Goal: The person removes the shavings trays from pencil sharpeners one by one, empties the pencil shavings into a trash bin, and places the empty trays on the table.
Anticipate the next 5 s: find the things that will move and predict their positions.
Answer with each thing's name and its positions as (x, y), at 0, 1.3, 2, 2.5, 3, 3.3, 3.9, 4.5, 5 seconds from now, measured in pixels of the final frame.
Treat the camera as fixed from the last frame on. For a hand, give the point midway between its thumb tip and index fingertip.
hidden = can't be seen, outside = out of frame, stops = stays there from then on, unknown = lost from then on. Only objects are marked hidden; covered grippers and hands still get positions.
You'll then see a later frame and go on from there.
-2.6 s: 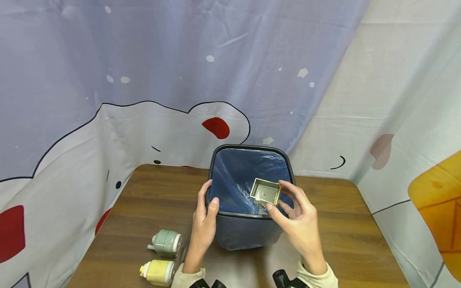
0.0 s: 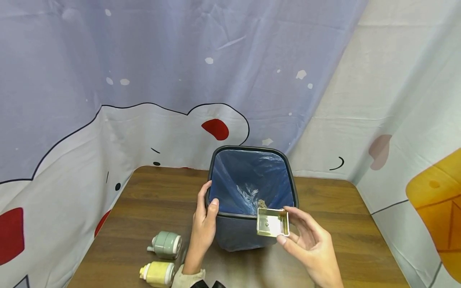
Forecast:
olive-yellow translucent shavings tray: (273, 222) (272, 237) (266, 241) (264, 243) (260, 249) (258, 251) (257, 256) (256, 260) (255, 262)
right hand: (280, 222) (279, 237) (273, 241) (271, 243) (265, 247) (264, 250) (263, 254) (261, 259) (260, 260)

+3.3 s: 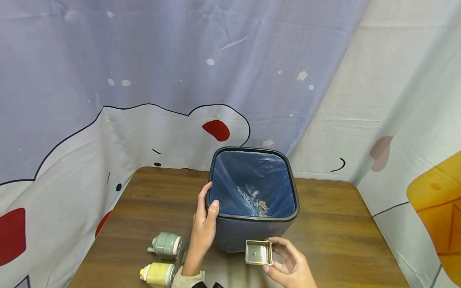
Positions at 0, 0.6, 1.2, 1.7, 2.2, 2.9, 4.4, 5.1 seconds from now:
olive-yellow translucent shavings tray: (259, 253) (257, 257) (256, 261) (255, 264) (254, 267) (252, 270) (252, 274) (252, 275)
right hand: (264, 251) (263, 256) (262, 260) (260, 261) (258, 265) (257, 268) (257, 272) (259, 271)

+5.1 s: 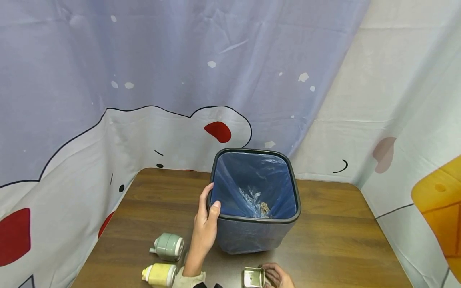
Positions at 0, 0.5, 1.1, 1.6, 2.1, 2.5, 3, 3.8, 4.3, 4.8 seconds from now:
left hand: (213, 192) (213, 192) (213, 192) (213, 192) (213, 192) (213, 192) (213, 192) (198, 205) (178, 226) (170, 231)
right hand: (261, 273) (260, 274) (260, 274) (260, 273) (261, 273) (259, 272) (257, 265) (227, 270) (214, 265) (205, 264)

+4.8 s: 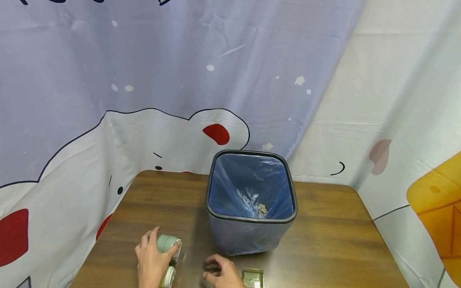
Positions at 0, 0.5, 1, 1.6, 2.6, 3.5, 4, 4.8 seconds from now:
green pencil sharpener: (168, 247) (170, 246) (170, 246) (169, 246) (167, 244) (167, 241) (168, 240) (171, 238)
dark gray-green translucent shavings tray: hidden hidden hidden hidden (181, 257) (181, 251) (182, 250) (185, 247)
right hand: (203, 265) (191, 268) (184, 268) (181, 268) (177, 253) (173, 244) (172, 243) (176, 242)

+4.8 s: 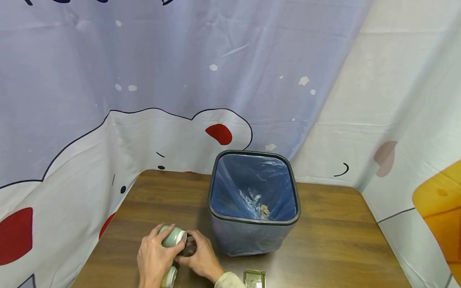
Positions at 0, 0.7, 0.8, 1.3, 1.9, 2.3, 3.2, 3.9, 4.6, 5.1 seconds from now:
dark gray-green translucent shavings tray: (187, 247) (188, 248) (188, 249) (186, 248) (187, 249) (189, 251) (193, 257) (195, 263) (200, 267) (206, 267)
right hand: (178, 242) (180, 244) (180, 244) (185, 244) (187, 246) (191, 247) (196, 253) (199, 259) (205, 262) (211, 264)

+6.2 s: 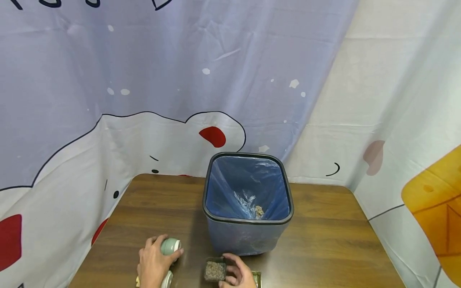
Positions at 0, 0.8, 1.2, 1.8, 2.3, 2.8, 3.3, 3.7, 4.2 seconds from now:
dark gray-green translucent shavings tray: (215, 270) (233, 267) (237, 267) (243, 268) (249, 266) stops
left hand: (175, 240) (171, 231) (172, 223) (185, 210) (196, 199) (202, 192) stops
right hand: (220, 265) (237, 262) (241, 262) (247, 263) (253, 262) (255, 263) stops

